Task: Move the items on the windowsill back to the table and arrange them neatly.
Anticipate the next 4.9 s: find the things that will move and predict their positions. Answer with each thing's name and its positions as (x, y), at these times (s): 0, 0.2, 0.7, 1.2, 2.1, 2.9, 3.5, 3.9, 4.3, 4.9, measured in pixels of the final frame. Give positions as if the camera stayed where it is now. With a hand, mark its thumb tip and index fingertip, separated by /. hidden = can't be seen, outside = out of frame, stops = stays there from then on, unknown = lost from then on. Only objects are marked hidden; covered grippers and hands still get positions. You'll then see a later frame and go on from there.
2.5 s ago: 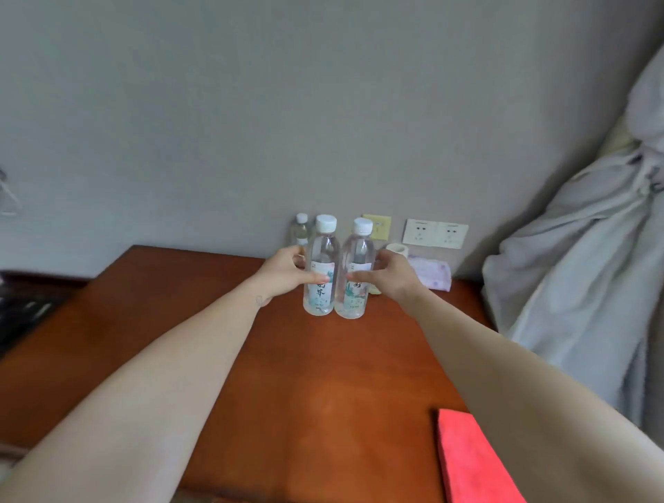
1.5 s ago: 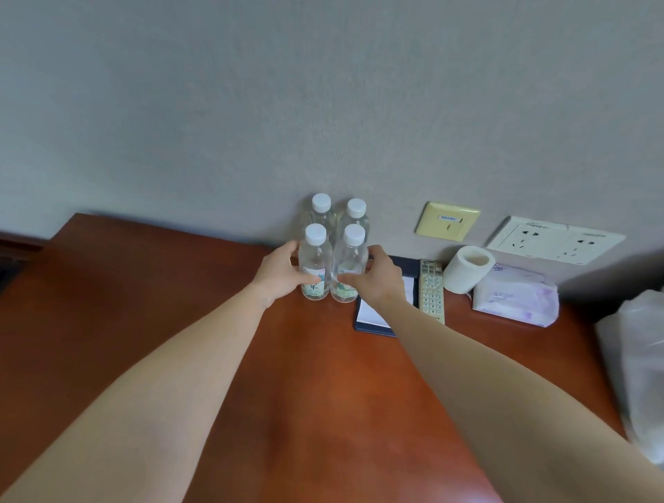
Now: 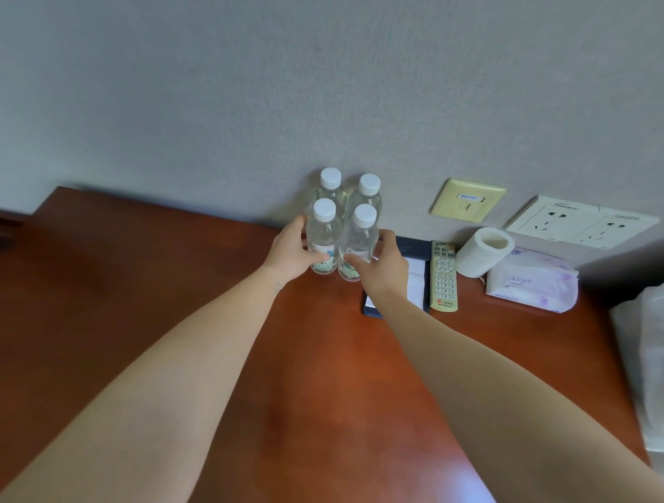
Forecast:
left hand: (328, 257)/(318, 223) (328, 258)/(319, 224) (306, 304)/(291, 249) (365, 412)/(355, 319) unknown
right hand: (347, 255)/(369, 237) (345, 256)/(371, 238) (337, 291)/(360, 281) (430, 420)/(433, 354) unknown

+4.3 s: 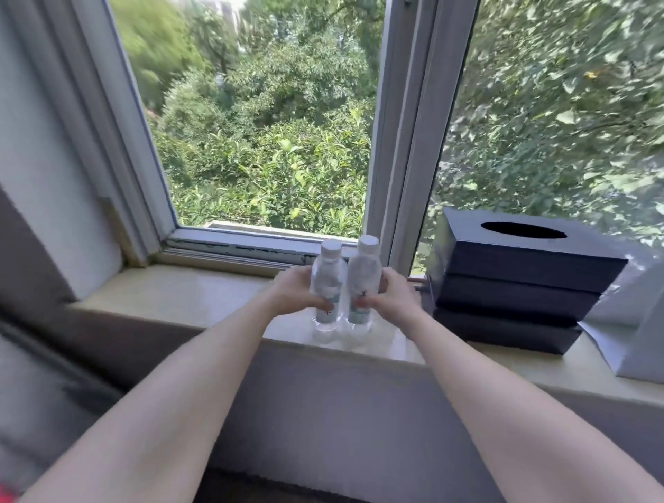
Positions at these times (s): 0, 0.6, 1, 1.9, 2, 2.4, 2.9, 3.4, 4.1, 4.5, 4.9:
clear water bottle with white cap: (328, 285) (109, 396) outside hidden hidden hidden hidden hidden hidden hidden hidden
clear water bottle with white cap: (363, 282) (176, 364) outside hidden hidden hidden outside outside outside stops
left hand: (331, 310)/(333, 287) (140, 431)/(121, 399) outside unknown
right hand: (351, 304)/(365, 282) (165, 410)/(185, 352) outside unknown

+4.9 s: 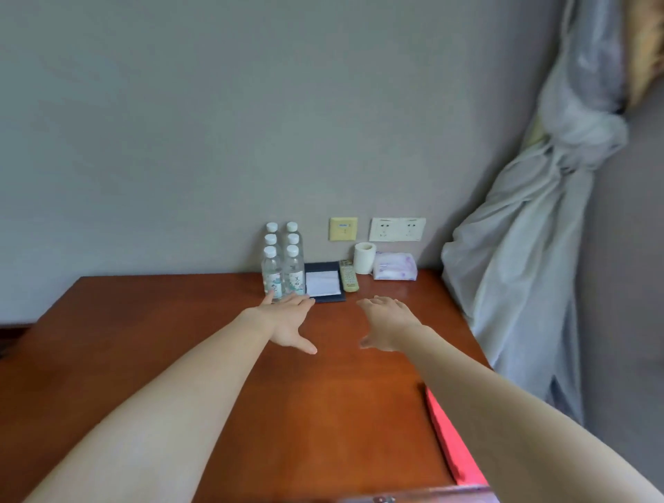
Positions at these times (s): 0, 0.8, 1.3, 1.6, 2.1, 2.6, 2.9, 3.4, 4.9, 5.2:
dark navy tissue box: hidden hidden hidden hidden hidden hidden hidden outside (257, 322) (228, 318)
left hand: (319, 348)/(314, 293) outside unknown

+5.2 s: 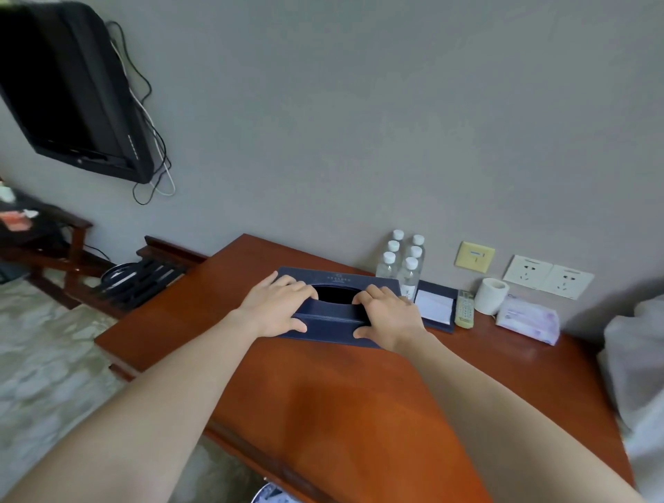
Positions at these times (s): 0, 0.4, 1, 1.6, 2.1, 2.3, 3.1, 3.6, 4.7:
dark navy tissue box: (336, 306) (311, 267) (329, 255) (337, 256) (348, 260) stops
left hand: (309, 323)/(319, 291) (288, 279)/(298, 258) (311, 263)/(320, 250) (316, 267)/(329, 251) (318, 253)/(336, 226) (333, 250)/(354, 218) outside unknown
right hand: (354, 328)/(355, 297) (322, 286)/(326, 265) (335, 270)/(341, 256) (343, 274)/(348, 257) (346, 257)/(359, 233) (363, 257)/(380, 230) outside unknown

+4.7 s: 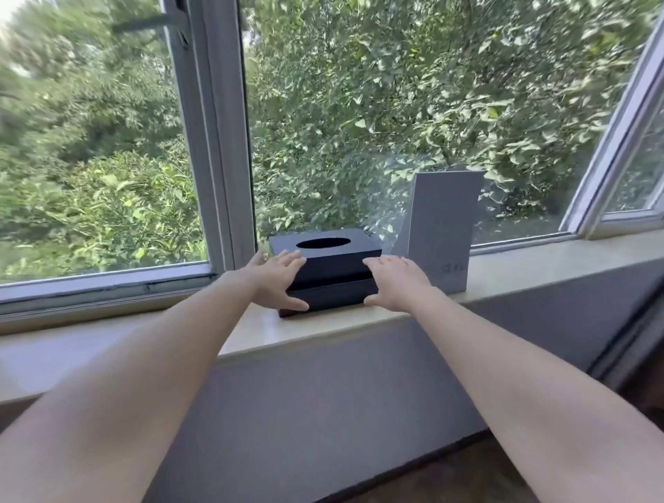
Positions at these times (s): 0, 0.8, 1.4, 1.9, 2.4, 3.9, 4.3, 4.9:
dark navy tissue box: (326, 255) (323, 254) (247, 261) outside hidden hidden hidden hidden
left hand: (309, 303)/(304, 255) (306, 274)/(306, 250) (230, 286)/(227, 255) outside unknown
right hand: (363, 296)/(366, 259) (338, 269)/(333, 245) (270, 274)/(260, 247) (4, 405)/outside unknown

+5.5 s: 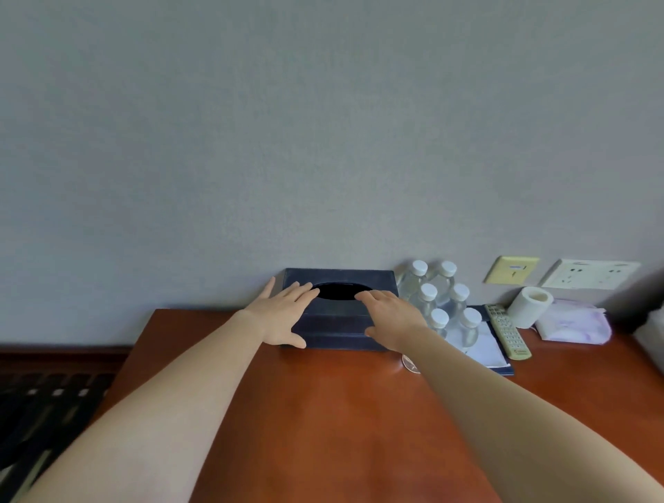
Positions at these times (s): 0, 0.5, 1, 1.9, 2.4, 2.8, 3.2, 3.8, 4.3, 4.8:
left hand: (307, 340)/(318, 284) (453, 372)/(459, 295) outside unknown
right hand: (369, 324)/(357, 287) (552, 369)/(538, 323) outside unknown

